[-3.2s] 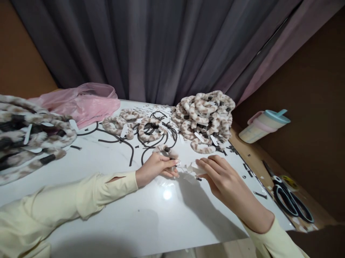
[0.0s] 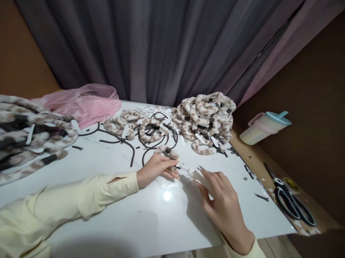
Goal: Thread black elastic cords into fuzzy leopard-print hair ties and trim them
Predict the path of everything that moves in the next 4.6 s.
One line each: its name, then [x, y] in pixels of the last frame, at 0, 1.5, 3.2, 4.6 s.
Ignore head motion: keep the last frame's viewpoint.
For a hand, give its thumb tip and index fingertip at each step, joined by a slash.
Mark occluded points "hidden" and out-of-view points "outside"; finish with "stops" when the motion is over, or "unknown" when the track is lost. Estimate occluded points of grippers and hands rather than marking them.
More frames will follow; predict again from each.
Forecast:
small white glue bottle: [204, 181] [209, 185] [268, 160] [274, 160]
pink-handled thread snips: [203, 170] [203, 170] [203, 170] [195, 181]
left hand: [182, 161]/[179, 170] [181, 160]/[178, 170] [182, 161]/[180, 168] [178, 156]/[183, 160]
right hand: [200, 183]/[197, 173] [206, 184]/[206, 179] [272, 163]/[282, 162] [191, 183]/[191, 184]

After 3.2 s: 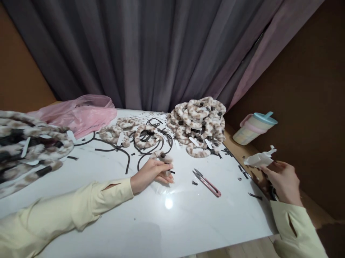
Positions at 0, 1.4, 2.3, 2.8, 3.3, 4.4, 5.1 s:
pink-handled thread snips: [208, 183] [186, 184] [182, 181] [184, 179] [184, 177] [178, 174] [176, 171]
left hand: [175, 165]/[174, 172] [170, 160]/[176, 164] [172, 163]/[178, 167] [172, 161]/[180, 167] [175, 164]/[177, 175] [178, 162]/[176, 171] [176, 156]/[173, 165]
right hand: [263, 162]/[272, 161] [182, 186]/[184, 187] [181, 183]/[179, 185] [183, 181]/[180, 185] [183, 186]/[183, 182] [186, 183]/[177, 174] [179, 176]/[179, 182]

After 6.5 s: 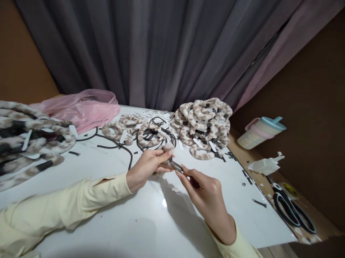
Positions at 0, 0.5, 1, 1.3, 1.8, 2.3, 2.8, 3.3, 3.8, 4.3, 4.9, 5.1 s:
fuzzy leopard-print hair tie: [167, 150] [168, 150] [168, 150] [167, 150] [168, 150] [166, 149] [165, 147] [164, 163] [164, 163] [163, 165] [161, 167] [161, 168]
pink-handled thread snips: [178, 168] [177, 168] [176, 168] [174, 167] [177, 168] [172, 164] [177, 164] [179, 163] [178, 163] [177, 164] stops
right hand: [182, 174]/[183, 180] [181, 175]/[181, 181] [180, 175]/[176, 172] [179, 174]/[175, 175] [181, 176]/[177, 169] [177, 172]/[171, 167] [179, 169]/[181, 178] [181, 167]/[184, 177] [180, 167]/[185, 179] [181, 169]/[179, 171] [180, 170]/[177, 166] [180, 170]/[176, 166]

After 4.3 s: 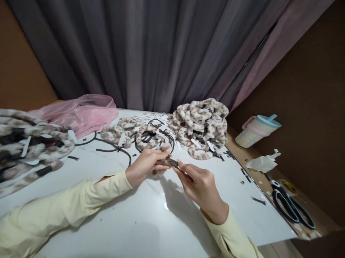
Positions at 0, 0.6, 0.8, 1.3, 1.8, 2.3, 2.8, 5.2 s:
fuzzy leopard-print hair tie: [161, 166] [159, 168] [159, 169] [160, 169] [158, 169] [160, 155] [161, 162] [159, 166]
pink-handled thread snips: [175, 164] [173, 165] [172, 164] [170, 164] [169, 159] [166, 162] [170, 162] [206, 183]
left hand: [173, 150]/[175, 158] [173, 150]/[174, 159] [174, 151]/[173, 159] [172, 152]/[173, 159] [172, 146]/[170, 153] [170, 150]/[168, 160] [172, 154]/[169, 159] [156, 183]/[164, 177]
right hand: [178, 169]/[176, 171] [178, 170]/[174, 166] [178, 170]/[174, 167] [176, 170]/[171, 167] [173, 166]/[169, 162] [169, 168]/[166, 167] [172, 167]/[169, 167] unknown

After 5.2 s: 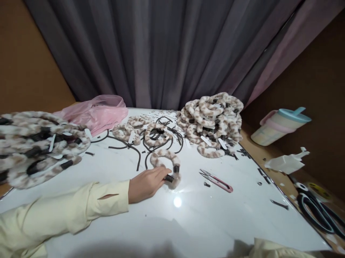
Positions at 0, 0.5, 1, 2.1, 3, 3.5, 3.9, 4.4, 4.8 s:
fuzzy leopard-print hair tie: [167, 163] [167, 163] [168, 165] [167, 165] [168, 170] [168, 171] [169, 176] stops
left hand: [164, 180]/[172, 174] [164, 179]/[175, 177] [166, 181]/[173, 176] [166, 181]/[171, 178] [172, 189]/[168, 188] [173, 189]/[167, 185] [176, 182]/[171, 190] [176, 184]/[171, 197] [175, 184]/[174, 195]

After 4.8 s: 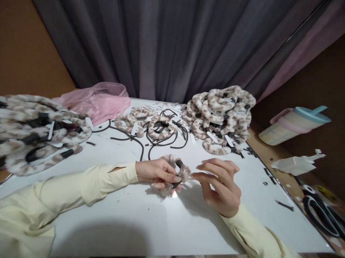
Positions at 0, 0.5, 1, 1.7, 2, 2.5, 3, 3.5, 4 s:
fuzzy leopard-print hair tie: [174, 174] [173, 174] [172, 175] [167, 181] [166, 181] [166, 184] [167, 184] [169, 184] [170, 181]
pink-handled thread snips: [228, 182] [228, 182] [228, 182] [224, 168] [215, 187] [186, 188] [185, 188] [183, 183] [186, 180]
left hand: [182, 181]/[180, 191] [182, 179]/[180, 188] [183, 169]/[182, 183] [185, 162]/[180, 174] [183, 165]/[183, 176] [183, 168]/[180, 178] [184, 167]/[179, 178] [183, 167]/[171, 179] [184, 164]/[178, 174]
right hand: [204, 172]/[194, 177] [203, 168]/[197, 172] [217, 158]/[212, 163] [228, 170]/[222, 169] [212, 191]/[212, 187] [189, 192]/[185, 189] [189, 193]/[184, 184] [188, 189]/[182, 181] [190, 184]/[185, 181]

